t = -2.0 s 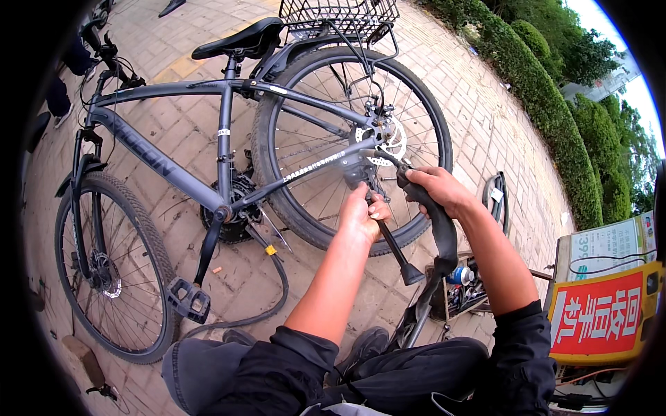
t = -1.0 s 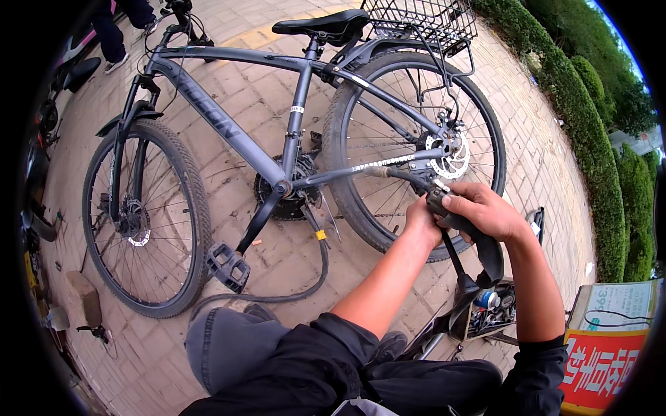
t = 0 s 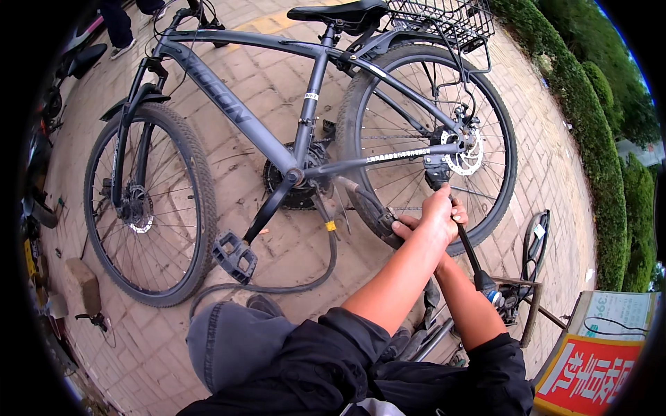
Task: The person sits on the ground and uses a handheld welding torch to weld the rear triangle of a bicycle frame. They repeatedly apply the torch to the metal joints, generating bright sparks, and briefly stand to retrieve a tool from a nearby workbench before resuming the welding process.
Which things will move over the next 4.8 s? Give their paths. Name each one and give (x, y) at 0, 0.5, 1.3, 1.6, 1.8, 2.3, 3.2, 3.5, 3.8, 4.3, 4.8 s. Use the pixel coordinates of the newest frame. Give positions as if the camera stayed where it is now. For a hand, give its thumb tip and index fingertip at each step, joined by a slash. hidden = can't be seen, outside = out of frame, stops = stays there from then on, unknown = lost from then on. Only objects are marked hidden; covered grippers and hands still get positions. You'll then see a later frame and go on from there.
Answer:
black welding torch: (385, 220) (386, 218) (389, 217) (385, 215) (386, 214) (385, 214) (489, 198) (489, 196) (484, 195) stops
right hand: (396, 232)/(396, 224) (392, 225)/(391, 217) (395, 227)/(394, 218) (389, 226)/(392, 215) (387, 222)/(391, 215) (388, 226)/(391, 216) (498, 197)/(489, 205) (497, 193)/(488, 202) (492, 192)/(484, 201) stops

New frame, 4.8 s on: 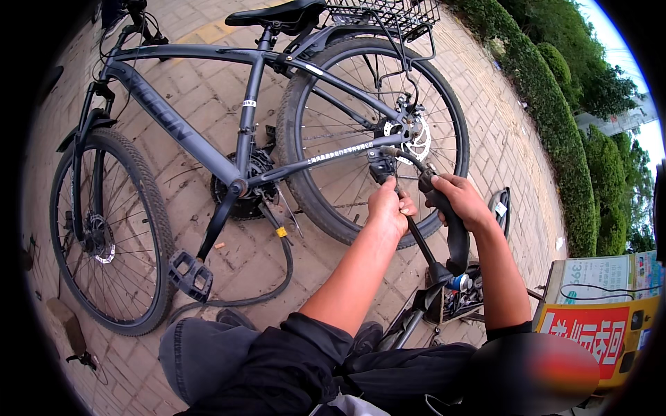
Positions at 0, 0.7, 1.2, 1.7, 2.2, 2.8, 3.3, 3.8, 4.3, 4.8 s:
black welding torch: (428, 181) (432, 182) (446, 185) (446, 186) (445, 186) (447, 188) (450, 188) (450, 189) (450, 188) (438, 183)
right hand: (434, 178)/(427, 188) (440, 179)/(432, 187) (454, 184)/(445, 193) (454, 184)/(446, 193) (453, 184)/(445, 193) (456, 186)/(448, 196) (458, 188)/(451, 197) (457, 189)/(450, 197) (458, 187)/(450, 197) (444, 182)/(437, 190)

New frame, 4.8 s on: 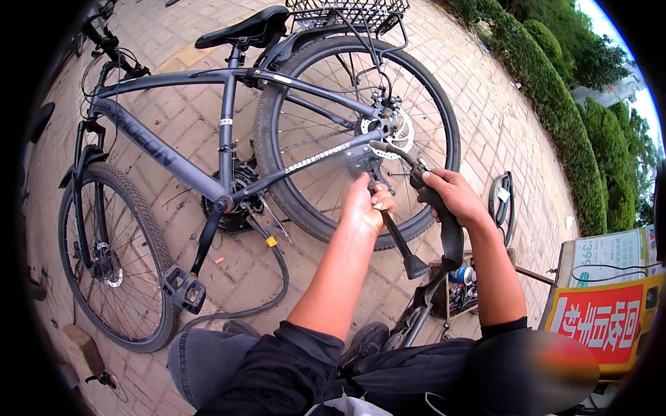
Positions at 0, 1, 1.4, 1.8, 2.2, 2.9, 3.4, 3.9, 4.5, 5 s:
black welding torch: (420, 177) (417, 169) (418, 170) (416, 168) (415, 163) (415, 157) (415, 157) (415, 158) (383, 248) (314, 224)
right hand: (426, 175)/(421, 184) (425, 164)/(420, 176) (422, 170)/(422, 179) (421, 166)/(418, 176) (419, 159)/(418, 170) (419, 154)/(419, 165) (418, 154)/(418, 165) (418, 153)/(419, 166) (370, 251)/(370, 243) (316, 232)/(319, 220)

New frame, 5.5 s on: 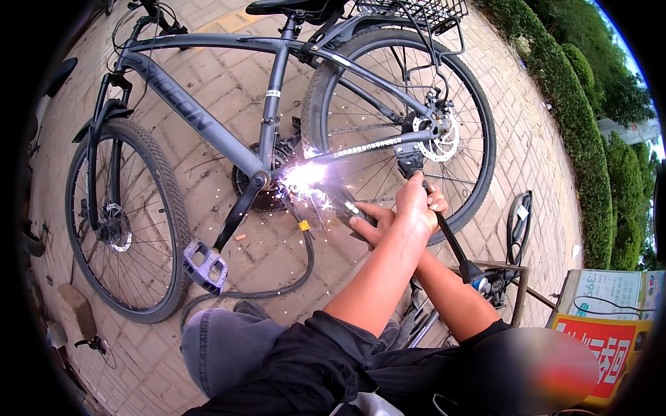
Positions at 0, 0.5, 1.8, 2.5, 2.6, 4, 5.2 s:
black welding torch: (352, 213) (372, 233) (450, 180) (451, 186) (450, 186) (456, 194) (435, 197)
black bicycle kickstand: (438, 214) (439, 213) (436, 215) (438, 216) (437, 216) (409, 264) (360, 280)
left hand: (416, 171)/(427, 184) (418, 172)/(429, 184) (414, 170)/(424, 185) (416, 171)/(427, 185) (416, 171)/(427, 185) (402, 227)/(407, 239) (328, 209)/(297, 217)
right hand: (351, 222)/(355, 210) (381, 246)/(380, 228) (454, 181)/(449, 187) (456, 184)/(448, 189) (454, 185)/(448, 188) (460, 196)/(451, 196) (438, 204)/(438, 193)

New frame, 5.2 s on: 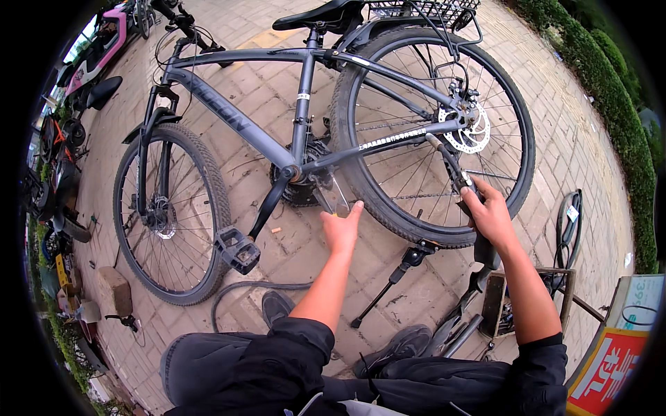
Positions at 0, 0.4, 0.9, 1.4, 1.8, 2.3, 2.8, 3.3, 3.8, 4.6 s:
black welding torch: (463, 185) (462, 184) (463, 181) (469, 186) (480, 186) (540, 177) (531, 182) (525, 179) stops
black bicycle kickstand: (393, 279) (393, 279) (393, 279) (393, 279) (394, 279) (446, 256) (450, 211) stops
left hand: (360, 205)/(332, 214) (351, 212)/(328, 218) (349, 212)/(326, 216) (392, 237)/(384, 241) (408, 283)/(398, 282) (451, 220)/(454, 234) (441, 162)/(450, 177) stops
right hand: (465, 191)/(467, 182) (464, 190)/(465, 180) (464, 189)/(465, 180) (472, 191)/(469, 184) (482, 190)/(478, 185) (545, 178)/(537, 179) (536, 185)/(529, 185) (530, 182)/(524, 181) (526, 181)/(519, 184) (524, 181)/(518, 180)

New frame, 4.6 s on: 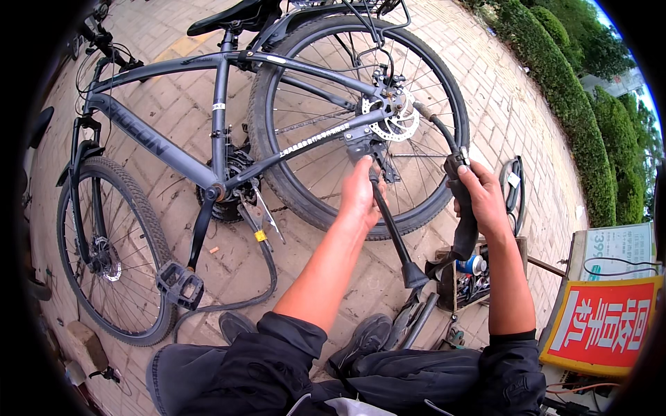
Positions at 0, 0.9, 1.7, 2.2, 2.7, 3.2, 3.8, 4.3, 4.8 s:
black welding torch: (457, 164) (448, 165) (450, 168) (410, 165) (402, 165) (401, 163) (406, 165) (400, 163) (406, 159)
right hand: (461, 167)/(454, 165) (453, 168)/(446, 164) (454, 172)/(448, 167) (413, 167)/(409, 168) (406, 164)/(403, 170) (404, 163)/(400, 170) (411, 163)/(407, 172) (402, 162)/(400, 172) (410, 157)/(406, 167)

